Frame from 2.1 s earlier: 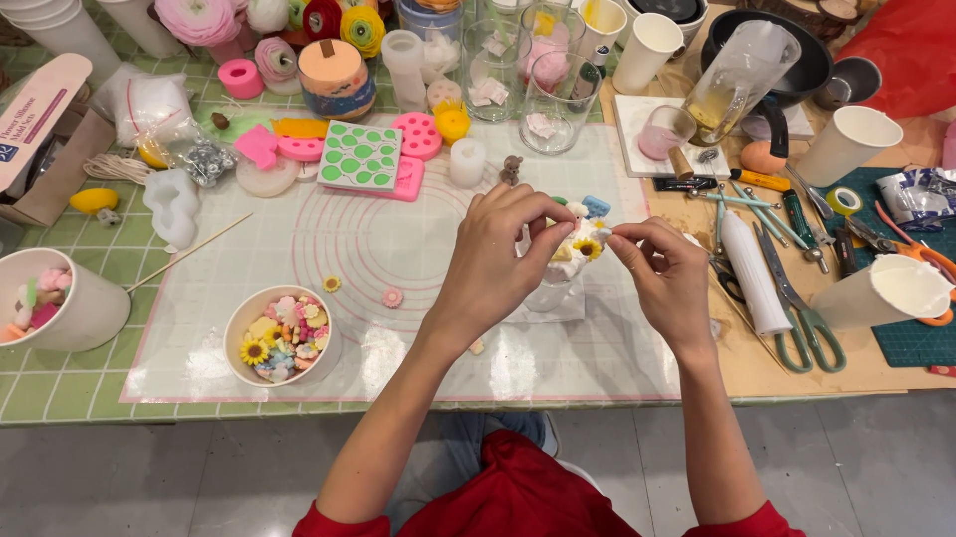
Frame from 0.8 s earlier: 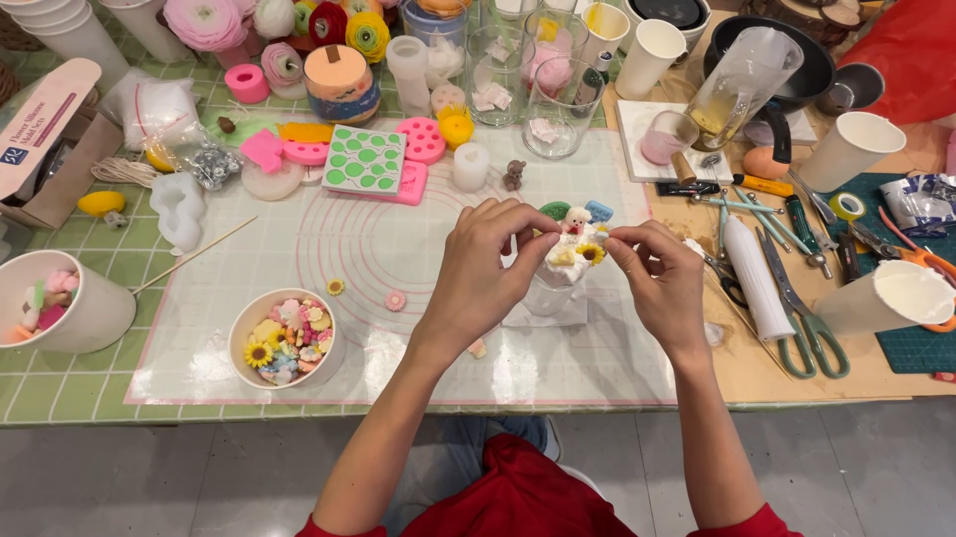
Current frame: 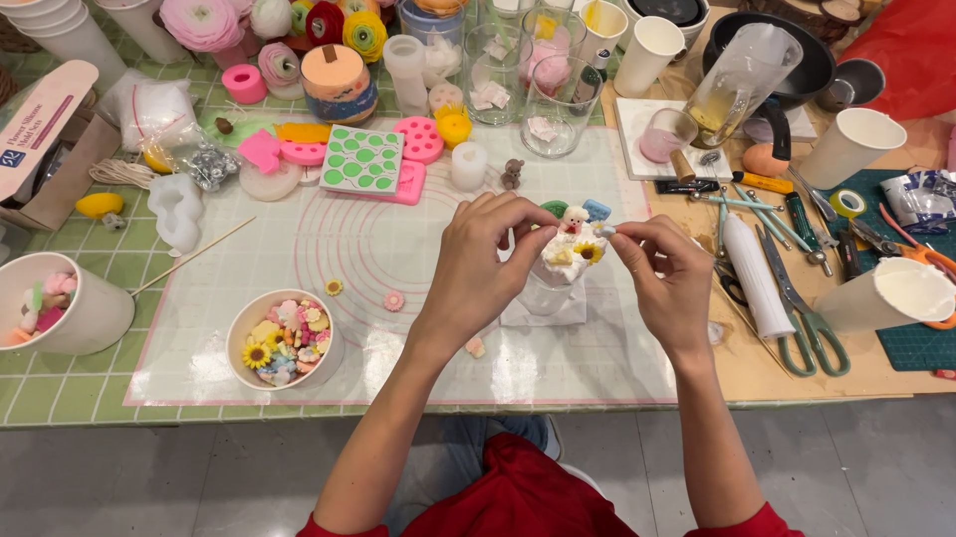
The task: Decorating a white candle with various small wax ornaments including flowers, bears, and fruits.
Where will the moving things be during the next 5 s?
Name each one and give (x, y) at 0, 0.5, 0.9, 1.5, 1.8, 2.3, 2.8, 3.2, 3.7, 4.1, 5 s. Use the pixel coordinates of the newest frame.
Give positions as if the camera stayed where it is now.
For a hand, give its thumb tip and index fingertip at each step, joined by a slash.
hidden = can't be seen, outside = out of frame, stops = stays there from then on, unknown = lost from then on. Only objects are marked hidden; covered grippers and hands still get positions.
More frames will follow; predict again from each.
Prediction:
small white and yellow wax flower: (600, 228) (557, 235) (545, 229) (547, 226) (547, 226) (547, 226) (547, 226) (547, 226) (547, 226) hidden hidden
left hand: (556, 235)/(551, 231) (544, 245)/(540, 241) (538, 248)/(533, 245) (539, 248)/(533, 247) (542, 247)/(531, 241) (534, 237)/(533, 229) (543, 244)/(542, 235) (541, 243)/(538, 235) (532, 245)/(530, 237) (548, 250)/(536, 244) (338, 365)/(338, 352)
right hand: (610, 240)/(611, 233) (576, 245)/(573, 223) (605, 246)/(598, 232) (606, 252)/(599, 237) (619, 255)/(612, 241) (642, 278)/(636, 266) (631, 284)/(625, 272) (630, 286)/(624, 274) (631, 288)/(625, 276) (638, 290)/(632, 276) (472, 383)/(462, 372)

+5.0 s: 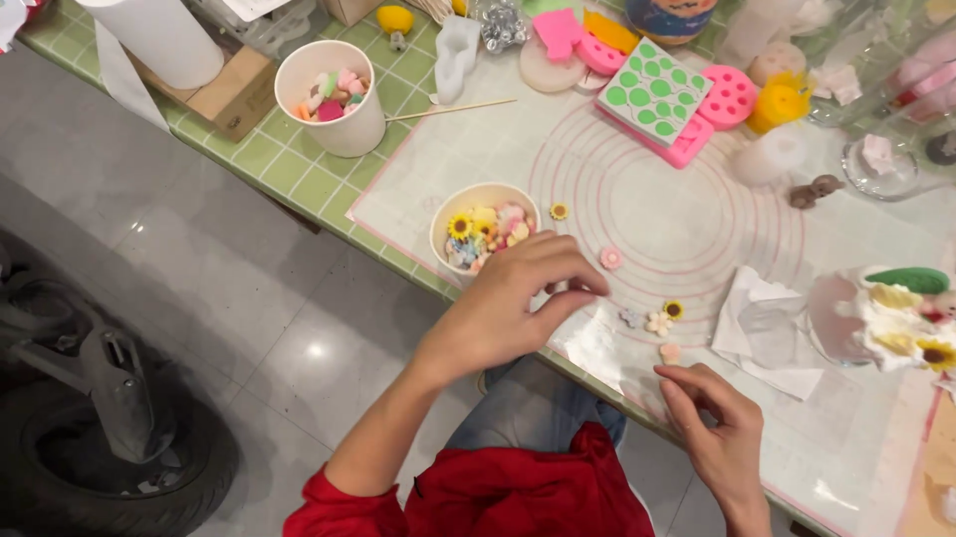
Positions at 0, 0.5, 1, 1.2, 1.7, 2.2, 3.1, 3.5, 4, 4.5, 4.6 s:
short paper cup of wax flowers: (484, 230) (524, 259) (556, 253) stops
small magenta wax flower: hidden hidden hidden hidden (675, 286) (863, 354) (888, 296) (873, 294) stops
left hand: (590, 306)/(598, 293) (484, 248)/(487, 237) (542, 271)/(562, 254) (549, 270)/(562, 250) (666, 300)/(667, 280) (857, 361)/(859, 348) (850, 295)/(848, 285) (854, 299)/(852, 288) (858, 295)/(850, 285) stops
right hand: (659, 384)/(654, 366) (550, 337)/(555, 304) (589, 326)/(597, 297) (595, 330)/(602, 299) (657, 342)/(663, 311) (842, 367)/(833, 349) (952, 330)/outside (907, 311)/(903, 291) (904, 305)/(909, 291) (900, 306)/(902, 294) (900, 305)/(901, 294)

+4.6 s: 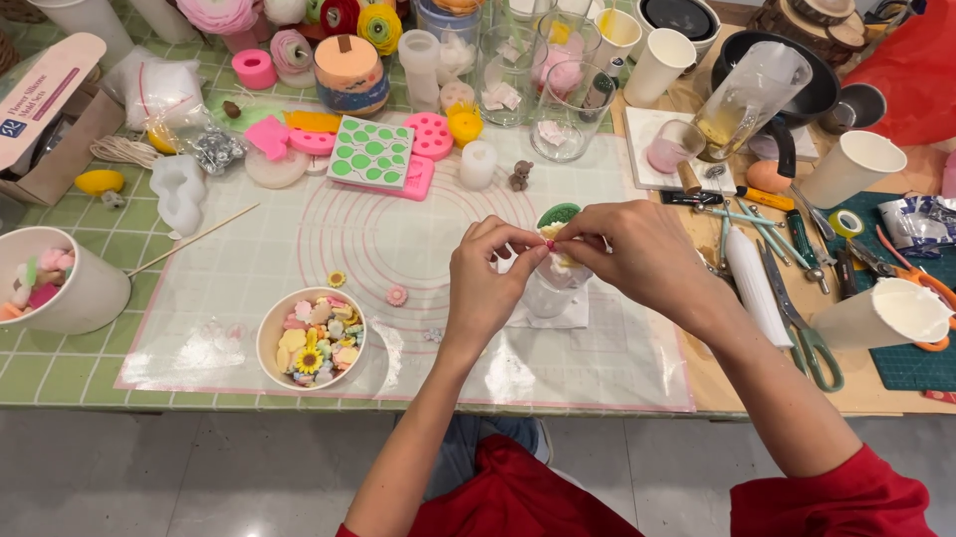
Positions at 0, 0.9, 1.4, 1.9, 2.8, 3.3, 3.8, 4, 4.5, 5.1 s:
left hand: (547, 252)/(539, 248) (548, 251)/(542, 246) (547, 252)/(541, 246) (547, 252)/(540, 247) (543, 253)/(540, 246) (544, 253)/(541, 246) (547, 255)/(540, 247) (546, 256)/(539, 250) (531, 251)/(528, 246) (498, 279)/(499, 268)
right hand: (564, 248)/(563, 239) (576, 254)/(564, 242) (578, 254)/(564, 243) (577, 256)/(563, 245) (578, 257)/(554, 242) (579, 259)/(555, 244) (580, 257)/(554, 242) (590, 253)/(562, 240) (588, 256)/(560, 245) (598, 248)/(572, 232)

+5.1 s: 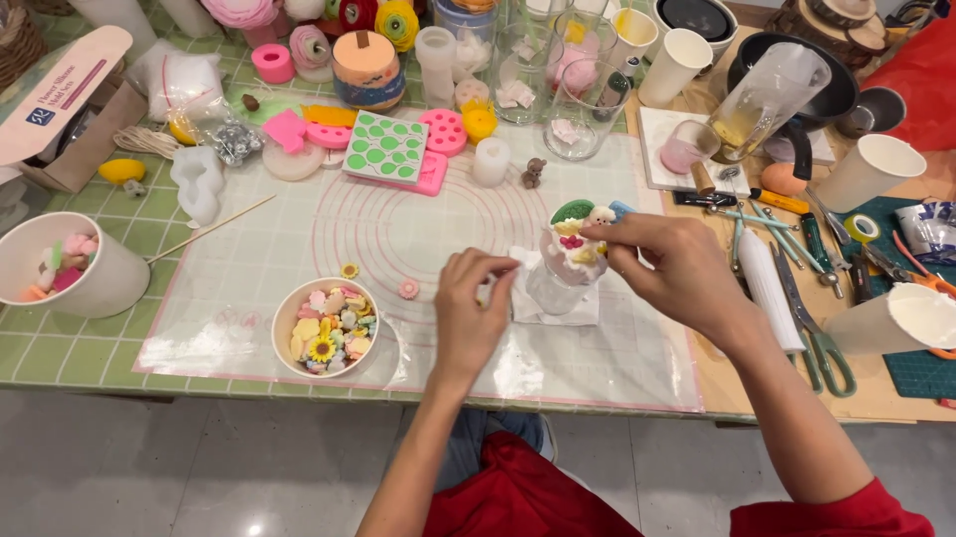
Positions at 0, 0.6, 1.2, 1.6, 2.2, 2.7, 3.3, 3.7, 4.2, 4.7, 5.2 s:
left hand: (511, 274)/(512, 263) (549, 272)/(561, 242) (543, 278)/(563, 247) (543, 284)/(566, 255) (545, 279)/(565, 252) (542, 267)/(559, 245) (536, 259)/(554, 236) (532, 257)/(553, 234) (536, 254)/(556, 235) (546, 265)/(573, 245) (502, 274)/(501, 249)
right hand: (613, 246)/(586, 228) (609, 254)/(582, 234) (596, 256)/(565, 237) (597, 256)/(567, 239) (598, 258)/(569, 239) (597, 257)/(568, 241) (601, 253)/(573, 236) (600, 254)/(572, 237) (637, 244)/(611, 221) (652, 291)/(647, 265) (588, 336)/(591, 327)

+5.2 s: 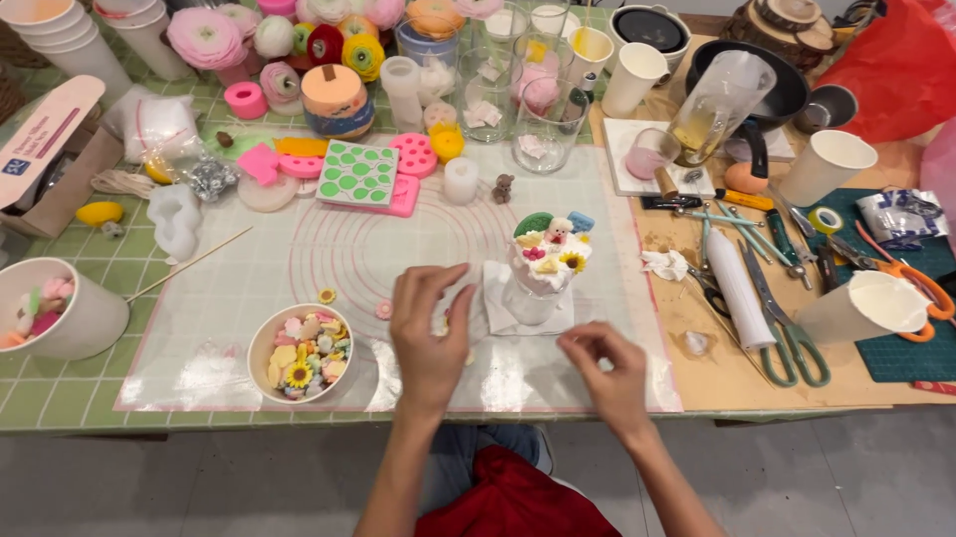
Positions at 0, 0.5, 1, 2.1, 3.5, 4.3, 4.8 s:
left hand: (470, 291)/(465, 267) (414, 382)/(403, 365) (411, 390)/(399, 376) (273, 366)/(278, 334) (287, 376)/(307, 335) (317, 388)/(333, 339) (280, 360)/(305, 319)
right hand: (565, 344)/(567, 335) (496, 386)/(496, 377) (481, 394)/(478, 387) (463, 386)/(459, 375) (489, 387)/(484, 380) (495, 390)/(489, 383) (475, 392)/(472, 382)

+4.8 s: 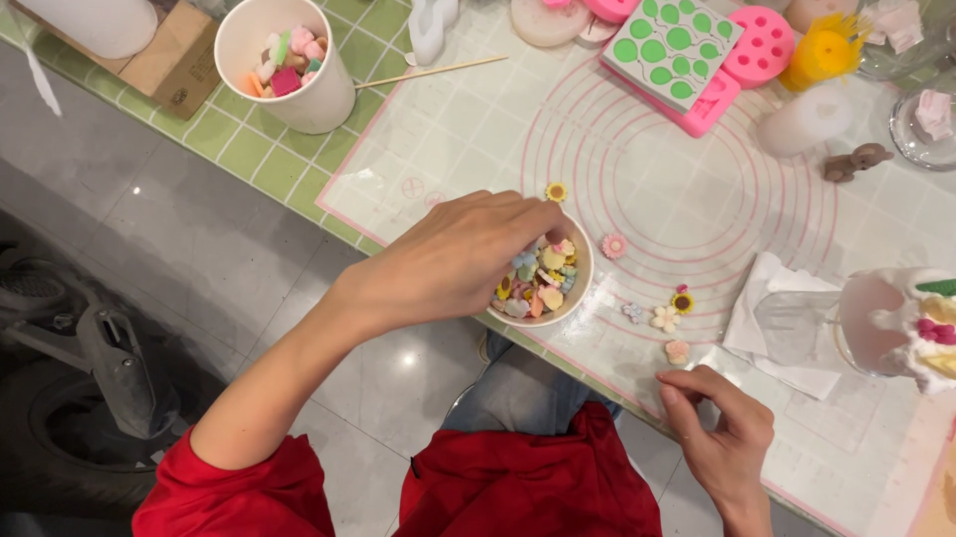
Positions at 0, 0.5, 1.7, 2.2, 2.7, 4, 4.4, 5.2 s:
small pale blue wax flower: hidden hidden (561, 276) (608, 274) (904, 383) outside (793, 352) (677, 323)
left hand: (502, 259)/(556, 230) (518, 313)/(557, 281) (538, 273)/(552, 266) (490, 227)/(508, 185) (508, 232)/(506, 186) (496, 227)/(490, 184) (512, 260)/(551, 196) (502, 242)/(536, 209)
right hand: (667, 385)/(670, 373) (556, 352)/(558, 306) (575, 293)/(563, 267) (627, 286)/(619, 276) (932, 406)/(928, 382) outside (818, 373)/(825, 342) (695, 345)/(696, 321)

